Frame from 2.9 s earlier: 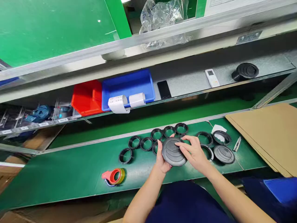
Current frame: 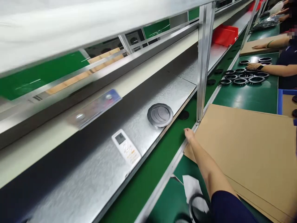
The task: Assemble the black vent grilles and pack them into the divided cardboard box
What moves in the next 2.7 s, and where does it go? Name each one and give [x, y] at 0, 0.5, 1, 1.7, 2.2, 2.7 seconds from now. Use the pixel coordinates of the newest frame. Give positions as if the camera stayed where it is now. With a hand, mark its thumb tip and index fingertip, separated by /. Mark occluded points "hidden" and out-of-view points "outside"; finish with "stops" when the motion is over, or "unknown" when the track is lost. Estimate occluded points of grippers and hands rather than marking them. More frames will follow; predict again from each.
round black vent grille: [183, 115] [185, 117] [138, 211] hidden hidden hidden
right hand: [183, 127]/[182, 129] [185, 119]/[184, 119] [148, 210]/[148, 209] unknown

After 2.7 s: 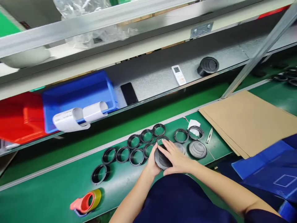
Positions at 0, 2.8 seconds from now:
round black vent grille: [180, 149] outside
round black vent grille: [163, 157] outside
left hand: [158, 142]/[167, 145] outside
right hand: [164, 174]/[158, 147] outside

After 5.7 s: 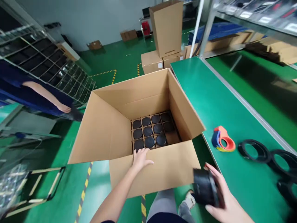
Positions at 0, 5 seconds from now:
right hand: [195, 185]/[198, 155] [141, 195]/[105, 186]

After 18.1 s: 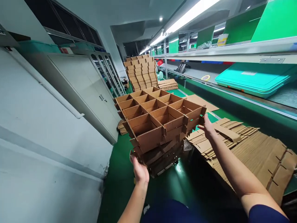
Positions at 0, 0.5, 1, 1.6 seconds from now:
cardboard divider grid: [158, 115] [165, 114] stops
left hand: [132, 156]/[133, 149] [147, 164]/[140, 157] [147, 163]/[141, 158] [143, 163]/[137, 158]
right hand: [206, 113]/[200, 115] [207, 121]/[196, 123] [173, 156]/[175, 155] [148, 160]/[149, 160]

